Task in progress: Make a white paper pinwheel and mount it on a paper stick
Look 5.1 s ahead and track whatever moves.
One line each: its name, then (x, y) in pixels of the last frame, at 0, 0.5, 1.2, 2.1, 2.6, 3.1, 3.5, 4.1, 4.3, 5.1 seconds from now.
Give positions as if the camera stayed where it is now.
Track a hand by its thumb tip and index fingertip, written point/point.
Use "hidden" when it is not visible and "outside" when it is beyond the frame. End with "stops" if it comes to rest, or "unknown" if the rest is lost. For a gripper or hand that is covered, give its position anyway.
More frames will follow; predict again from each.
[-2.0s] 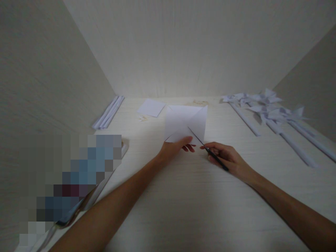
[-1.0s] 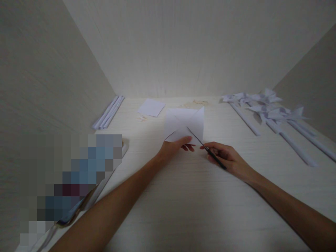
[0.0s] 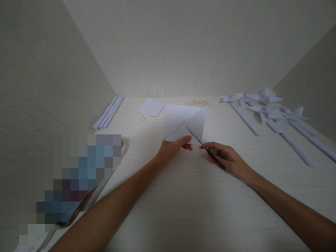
white paper square with diagonal slits: (185, 123) (184, 124) (179, 120) (169, 120) (198, 129) (195, 126) (193, 127) (178, 123) stops
black-handled scissors: (206, 148) (206, 148) (208, 151) (220, 135) (231, 129) (224, 127) (222, 126) (213, 131) (207, 132) (208, 132)
left hand: (191, 136)/(190, 147) (191, 136)/(190, 147) (187, 132)/(186, 138) (176, 126)/(174, 123) (196, 144)/(193, 138) (189, 130)/(189, 127) (199, 137)/(193, 129) (187, 130)/(178, 125) (187, 130)/(179, 125) (188, 131)/(181, 125)
right hand: (206, 155)/(200, 150) (206, 155)/(199, 149) (205, 157)/(199, 150) (220, 145)/(211, 140) (212, 137)/(219, 129) (209, 133)/(219, 124) (206, 134)/(215, 125) (197, 145)/(201, 131) (194, 150)/(198, 133) (194, 149)/(199, 133)

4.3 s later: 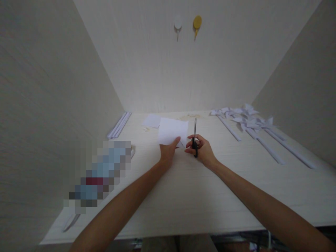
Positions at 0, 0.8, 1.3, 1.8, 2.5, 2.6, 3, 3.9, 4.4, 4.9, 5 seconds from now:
white paper square with diagonal slits: (173, 132) (175, 131) (177, 131) (178, 131) (178, 133) (177, 133) (166, 131) (156, 129) stops
black-handled scissors: (195, 138) (195, 138) (197, 138) (198, 138) (198, 137) (198, 137) (191, 138) (185, 146) stops
left hand: (180, 137)/(174, 134) (181, 137)/(176, 133) (183, 138)/(178, 135) (183, 138)/(179, 134) (186, 140)/(184, 140) (185, 140)/(183, 139) (174, 134)/(172, 133) (166, 132)/(169, 132) stops
right hand: (185, 151)/(189, 139) (185, 150)/(189, 138) (186, 148)/(191, 139) (186, 147)/(191, 139) (187, 146)/(192, 139) (187, 145)/(191, 139) (187, 146)/(191, 139) (185, 152)/(185, 150) stops

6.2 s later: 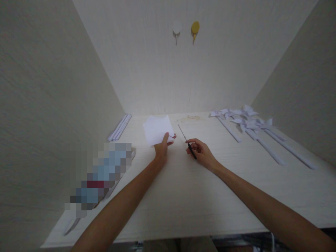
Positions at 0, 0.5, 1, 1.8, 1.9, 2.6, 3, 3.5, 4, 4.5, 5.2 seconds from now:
white paper square with diagonal slits: (159, 130) (180, 133) (184, 130) (174, 131) (173, 131) (175, 132) (175, 132) (178, 132) (179, 132) (178, 134) (156, 132)
black-handled scissors: (187, 142) (194, 140) (204, 132) (200, 134) (193, 138) (192, 140) (193, 138) (194, 138) (195, 137) (197, 137) (184, 148)
left hand: (169, 133)/(169, 133) (185, 142)/(183, 140) (178, 138)/(176, 139) (180, 137)/(174, 132) (179, 136)/(172, 131) (181, 137)/(175, 132) (182, 138)/(176, 133) (184, 139)/(180, 136) (186, 140)/(183, 138) (186, 141)/(185, 141) (166, 133)/(169, 134)
right hand: (186, 150)/(186, 144) (188, 148)/(193, 138) (197, 140)/(200, 133) (193, 141)/(197, 134) (188, 147)/(191, 138) (185, 150)/(189, 139) (186, 149)/(190, 139) (186, 147)/(192, 139) (187, 146)/(193, 138) (188, 144)/(193, 139) (183, 153)/(181, 152)

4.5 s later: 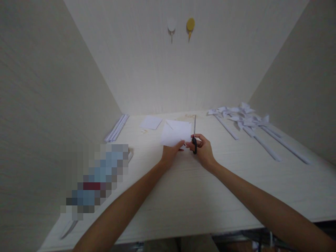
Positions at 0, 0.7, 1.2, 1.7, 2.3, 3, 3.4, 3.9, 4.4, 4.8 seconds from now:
white paper square with diagonal slits: (176, 133) (154, 131) (155, 131) (155, 131) (155, 131) (176, 133) (180, 131) (179, 133) (178, 132) (171, 132)
black-handled scissors: (194, 136) (181, 147) (182, 147) (181, 147) (184, 143) (191, 138) (197, 134) (202, 131) (194, 135) (191, 138)
left hand: (184, 140)/(183, 140) (164, 132)/(166, 133) (165, 133)/(168, 134) (165, 133)/(167, 134) (165, 132)/(167, 132) (177, 136)/(176, 137) (175, 136)/(173, 137) (181, 140)/(178, 132) (184, 140)/(182, 141) (180, 137)/(176, 139)
right hand: (186, 143)/(191, 137) (181, 152)/(179, 151) (182, 152)/(179, 151) (181, 153)/(179, 152) (182, 150)/(183, 146) (186, 147)/(188, 139) (192, 142)/(194, 135) (196, 137)/(197, 132) (187, 145)/(191, 137) (184, 149)/(188, 139)

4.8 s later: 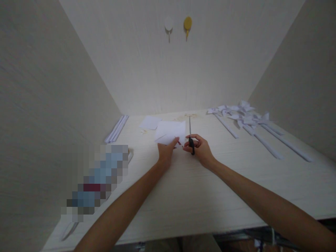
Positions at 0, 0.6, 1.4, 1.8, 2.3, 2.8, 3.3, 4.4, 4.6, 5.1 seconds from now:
white paper square with diagonal slits: (171, 132) (174, 132) (177, 132) (166, 131) (154, 131) (154, 130) (156, 131) stops
black-handled scissors: (191, 137) (191, 136) (194, 136) (190, 137) (180, 148) stops
left hand: (179, 137)/(176, 138) (182, 138)/(178, 141) (183, 140)/(181, 136) (173, 134)/(171, 135) (161, 131)/(160, 132) (162, 131)/(160, 133) stops
right hand: (183, 149)/(187, 138) (183, 147)/(189, 138) (185, 145)/(191, 137) (186, 143)/(187, 136) (181, 153)/(177, 152) stops

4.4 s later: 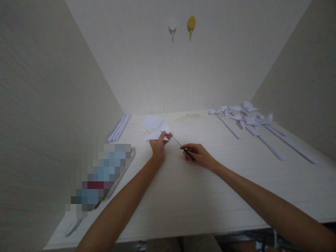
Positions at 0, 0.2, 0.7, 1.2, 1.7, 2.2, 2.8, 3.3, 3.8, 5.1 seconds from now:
white paper square with diagonal slits: (159, 131) (159, 131) (159, 131) (158, 131) (167, 132) (178, 136) (183, 137) (181, 131) (181, 136) (175, 132)
black-handled scissors: (183, 147) (183, 147) (182, 147) (183, 147) (191, 138) (192, 137) (202, 131) (204, 130) (199, 132) (191, 137)
left hand: (166, 131)/(165, 133) (166, 132)/(165, 133) (166, 131)/(165, 133) (166, 132)/(165, 133) (175, 134)/(175, 137) (174, 134)/(174, 136) (179, 137)/(179, 134) (179, 137)/(178, 137) (182, 138)/(181, 136) (182, 138)/(178, 134)
right hand: (183, 152)/(179, 151) (183, 152)/(178, 151) (184, 152)/(179, 151) (184, 152)/(180, 151) (185, 148)/(188, 140) (186, 148)/(190, 138) (194, 139)/(198, 130) (197, 135)/(199, 131) (193, 140)/(196, 133) (186, 150)/(188, 138)

